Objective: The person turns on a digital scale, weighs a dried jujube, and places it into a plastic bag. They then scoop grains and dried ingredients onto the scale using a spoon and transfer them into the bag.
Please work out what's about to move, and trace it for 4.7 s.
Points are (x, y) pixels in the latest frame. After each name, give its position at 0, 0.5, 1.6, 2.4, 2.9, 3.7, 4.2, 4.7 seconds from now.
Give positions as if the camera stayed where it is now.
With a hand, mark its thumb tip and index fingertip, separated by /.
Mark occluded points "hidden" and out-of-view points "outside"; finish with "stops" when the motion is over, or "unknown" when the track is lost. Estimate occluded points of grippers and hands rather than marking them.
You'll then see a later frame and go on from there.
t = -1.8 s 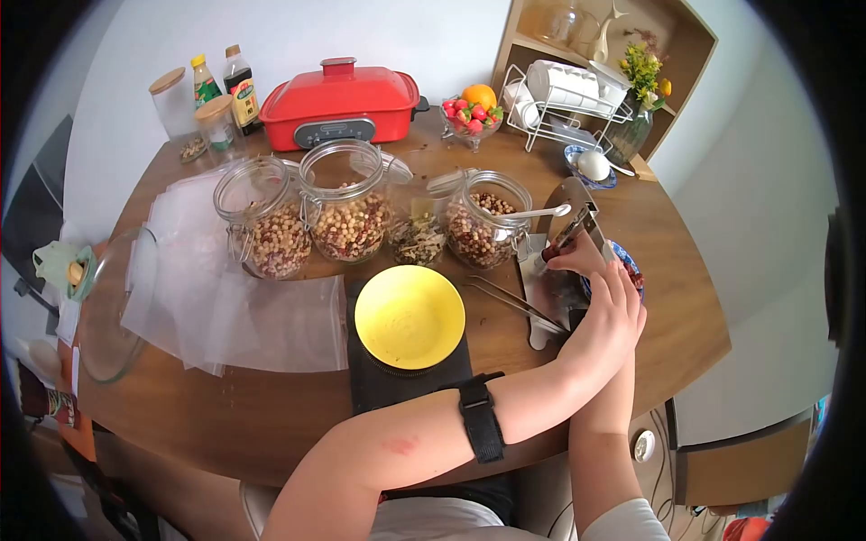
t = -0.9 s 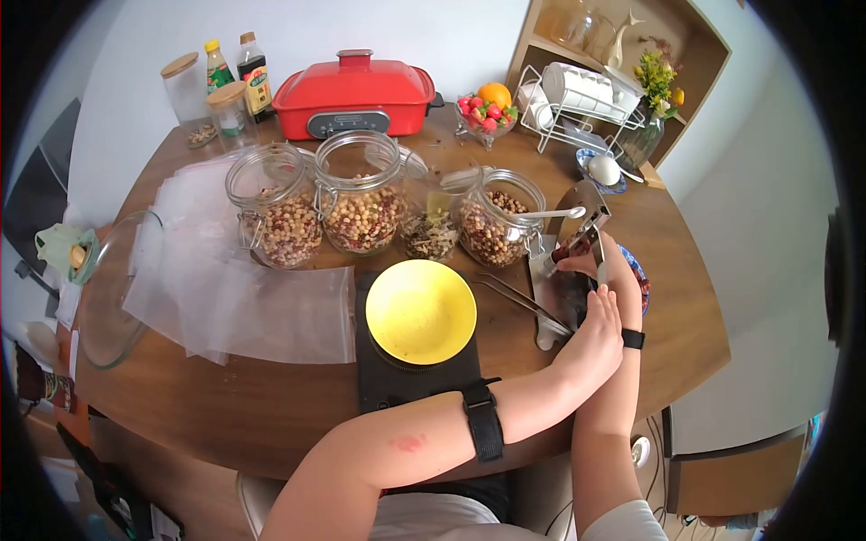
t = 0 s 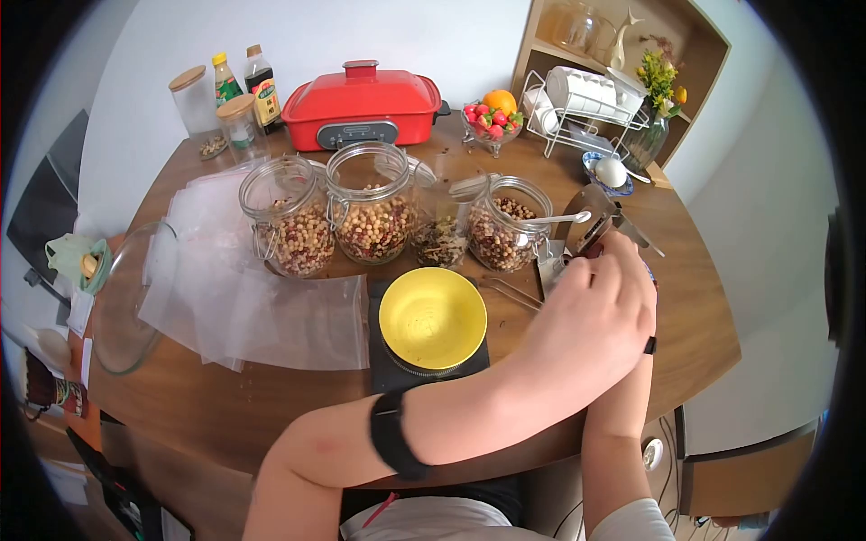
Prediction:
dried red jujube: (627, 241) (739, 209) (436, 315) hidden hidden hidden hidden (275, 424)
clear zip plastic bag: (306, 322) (306, 322) (318, 322) (366, 363) (347, 349) (352, 372) (302, 290) (274, 355)
left hand: (612, 326)/(614, 304) (332, 305)/(338, 291) (340, 310)/(349, 307) (363, 339)/(373, 331) (319, 324)/(329, 314) (353, 340)/(365, 326) (269, 294)/(271, 279) (240, 290)/(239, 285)
right hand: (581, 260)/(593, 242) (715, 215)/(735, 204) (485, 273)/(491, 262) (401, 365)/(394, 331) (421, 319)/(422, 305) (402, 375)/(380, 349) (501, 249)/(486, 227) (566, 222)/(559, 213)

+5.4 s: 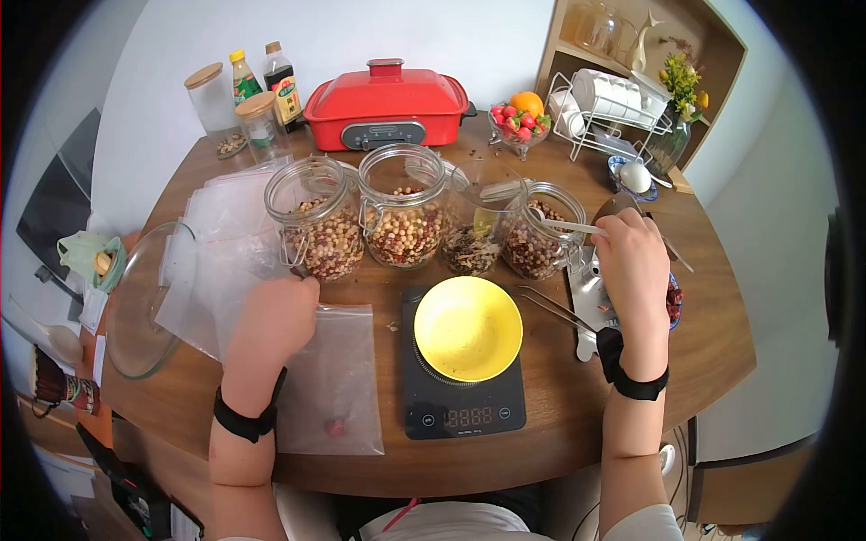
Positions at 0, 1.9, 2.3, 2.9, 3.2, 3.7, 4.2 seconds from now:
white plastic spoon: (576, 226) (530, 314) (525, 315) (520, 311) (541, 277) (583, 214) (572, 226)
right hand: (602, 232)/(603, 231) (594, 300)/(586, 297) (585, 303)/(578, 301) (584, 296)/(577, 291) (628, 273)/(619, 260) (644, 228)/(633, 213) (610, 228)/(603, 219)

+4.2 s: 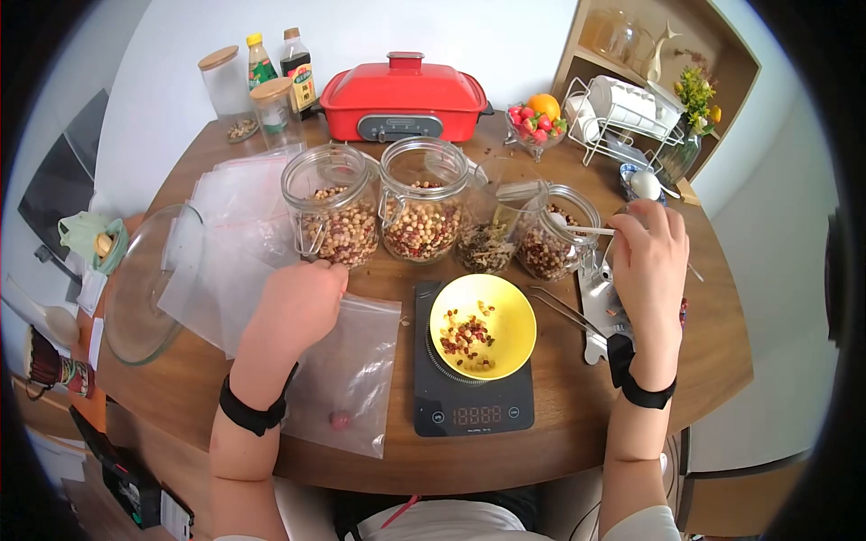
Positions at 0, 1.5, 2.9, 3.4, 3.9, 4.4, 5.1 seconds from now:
clear zip plastic bag: (342, 375) hidden (359, 369) (402, 370) (411, 348) (388, 315) (334, 370)
white plastic spoon: (590, 230) (608, 229) stops
yellow bowl: (483, 327) (483, 327) (487, 309) (488, 268) (469, 271) (502, 234) (482, 331)
right hand: (626, 234)/(620, 225) (584, 263)/(592, 259) (522, 284)/(532, 290) (534, 273)/(546, 248) (474, 362)/(522, 287) (519, 302)/(569, 236) (512, 294)/(510, 292)

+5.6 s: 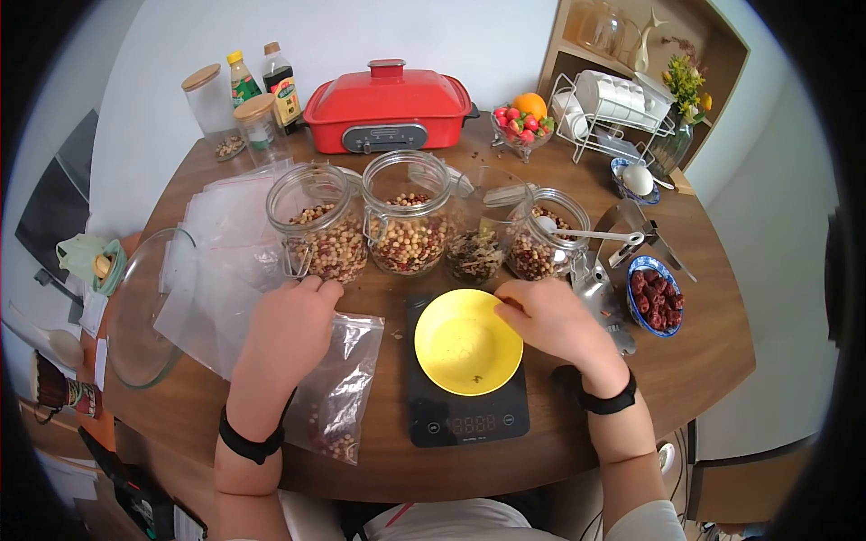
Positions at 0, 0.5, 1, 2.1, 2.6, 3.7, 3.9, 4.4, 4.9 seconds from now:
white plastic spoon: (590, 234) (580, 232) (575, 168) (510, 208) (494, 219) (548, 302) (524, 329) (526, 325) (534, 187)
left hand: (325, 312)/(331, 296) (328, 314)/(332, 298) (426, 241)/(442, 208) unknown
right hand: (505, 303)/(506, 298) (612, 244)/(608, 245) (656, 197)/(653, 195) (539, 198)/(526, 201) (525, 203)/(515, 207) (622, 293)/(613, 281) (585, 322)/(579, 314) (596, 318)/(586, 310) (607, 195)/(594, 186)

